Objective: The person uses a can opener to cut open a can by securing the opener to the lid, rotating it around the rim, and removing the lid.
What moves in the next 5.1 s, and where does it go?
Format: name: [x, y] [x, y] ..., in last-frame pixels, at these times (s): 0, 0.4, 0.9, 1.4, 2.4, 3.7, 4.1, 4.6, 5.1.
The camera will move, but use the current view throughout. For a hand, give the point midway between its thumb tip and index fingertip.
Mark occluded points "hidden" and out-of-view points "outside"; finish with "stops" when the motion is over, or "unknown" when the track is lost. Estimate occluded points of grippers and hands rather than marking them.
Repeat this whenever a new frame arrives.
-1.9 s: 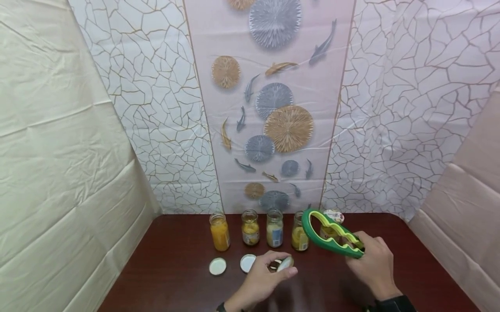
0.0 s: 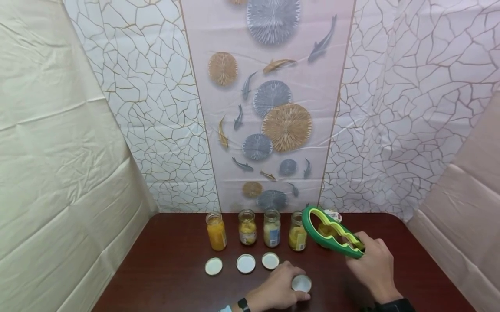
white round jar lid: [302, 283] [306, 290] [305, 288] [305, 283] [307, 274] [304, 265] stops
left hand: [313, 285] [316, 293] [315, 292] [315, 287] [316, 278] [314, 267] stops

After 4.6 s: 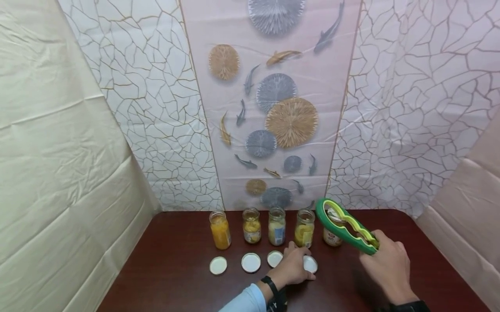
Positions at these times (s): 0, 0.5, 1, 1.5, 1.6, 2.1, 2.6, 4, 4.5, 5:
green and yellow jar opener: [347, 225] [344, 227] [345, 227] [344, 227] [343, 228] [349, 226] [348, 230] [371, 235] [375, 236] [376, 237]
left hand: [319, 265] [319, 266] [318, 266] [319, 266] [319, 266] [318, 262] [299, 272] [336, 271] [341, 229] [340, 220]
right hand: [369, 244] [367, 245] [366, 244] [365, 243] [366, 243] [376, 247] [379, 257] [402, 262] [403, 256] [403, 256]

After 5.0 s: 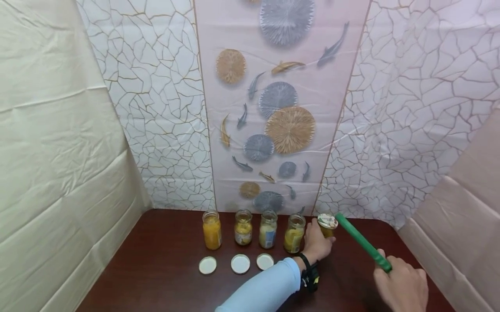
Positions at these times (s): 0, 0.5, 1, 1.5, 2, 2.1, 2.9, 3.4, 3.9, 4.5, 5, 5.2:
green and yellow jar opener: [363, 243] [365, 237] [348, 237] [312, 237] [298, 237] [297, 237] [293, 244] [292, 249] [294, 256] [298, 257] [319, 254] [333, 256]
glass jar of yellow fruit: [327, 232] [330, 239] [309, 256] [296, 258] [292, 256] [291, 257] [289, 260] [287, 263] [286, 267] [290, 269] [304, 259] [313, 256]
jar lid with printed top: [327, 221] [333, 229] [315, 246] [303, 240] [300, 238] [299, 239] [296, 244] [296, 249] [297, 255] [302, 257] [324, 254] [338, 257]
left hand: [330, 225] [337, 234] [319, 248] [309, 249] [305, 245] [304, 244] [301, 248] [303, 255] [302, 259] [299, 261] [312, 255] [320, 251]
right hand: [387, 261] [389, 259] [373, 251] [341, 241] [331, 243] [330, 243] [329, 250] [322, 247] [323, 252] [324, 252] [346, 254] [359, 257]

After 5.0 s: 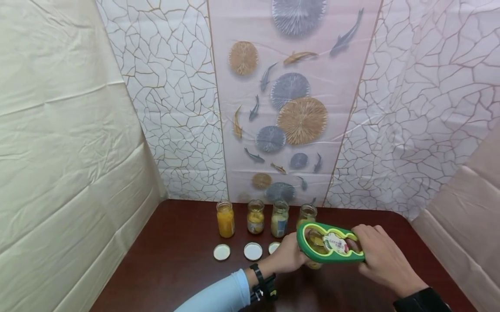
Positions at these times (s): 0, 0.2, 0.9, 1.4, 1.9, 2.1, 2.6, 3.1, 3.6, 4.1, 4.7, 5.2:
green and yellow jar opener: [330, 244] [345, 245] [381, 246] [377, 247] [376, 247] [375, 247] [372, 247] [363, 246] [354, 246] [348, 247] [342, 248] [321, 257]
glass jar of yellow fruit: [316, 248] [325, 245] [329, 238] [332, 229] stops
jar lid with printed top: [336, 244] [350, 246] [385, 248] [380, 248] [379, 248] [378, 247] [374, 248] [365, 246] [356, 246] [350, 247] [344, 249] [325, 258]
left hand: [323, 244] [331, 241] [336, 231] [335, 225] [333, 222] [333, 224] [326, 247] [294, 248] [289, 249] [289, 250] stops
right hand: [357, 243] [370, 246] [410, 260] [405, 261] [403, 260] [403, 260] [399, 260] [389, 259] [379, 257] [373, 256] [364, 256] [345, 261]

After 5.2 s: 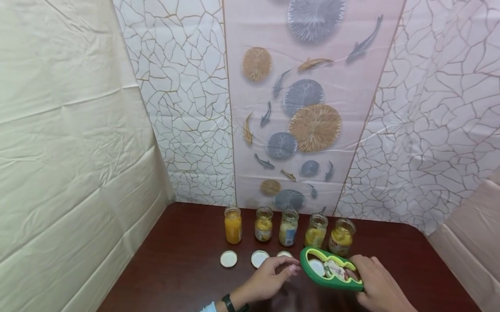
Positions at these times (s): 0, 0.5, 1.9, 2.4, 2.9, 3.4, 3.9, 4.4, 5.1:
green and yellow jar opener: [332, 270] [306, 279] [318, 273] [338, 273] [339, 273] [339, 273] [341, 273] [343, 274] [348, 277]
jar lid with printed top: [336, 270] [310, 278] [293, 281] [279, 267] [273, 265] [269, 263] [267, 262] [268, 263] [272, 264]
left hand: [301, 263] [308, 267] [302, 260] [286, 257] [282, 255] [276, 256] [273, 259] [274, 258] [279, 259]
right hand: [357, 274] [332, 278] [336, 271] [355, 271] [356, 272] [356, 272] [357, 273] [359, 274] [366, 275]

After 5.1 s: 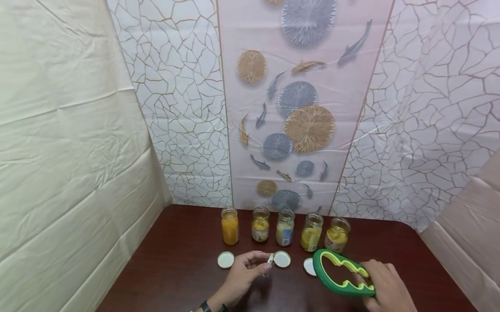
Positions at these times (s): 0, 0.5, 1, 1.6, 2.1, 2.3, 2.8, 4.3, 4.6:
green and yellow jar opener: [344, 274] [348, 276] [357, 273] [368, 262] stops
jar lid with printed top: [269, 263] [287, 264] [323, 276] [346, 285] [346, 293] [344, 292] [343, 291] [344, 273] [344, 274]
left hand: [276, 259] [294, 262] [338, 275] [353, 290] [353, 298] [352, 297] [352, 294] [348, 276] [346, 275]
right hand: [360, 272] [365, 274] [376, 270] [389, 263] [392, 261] [390, 262] stops

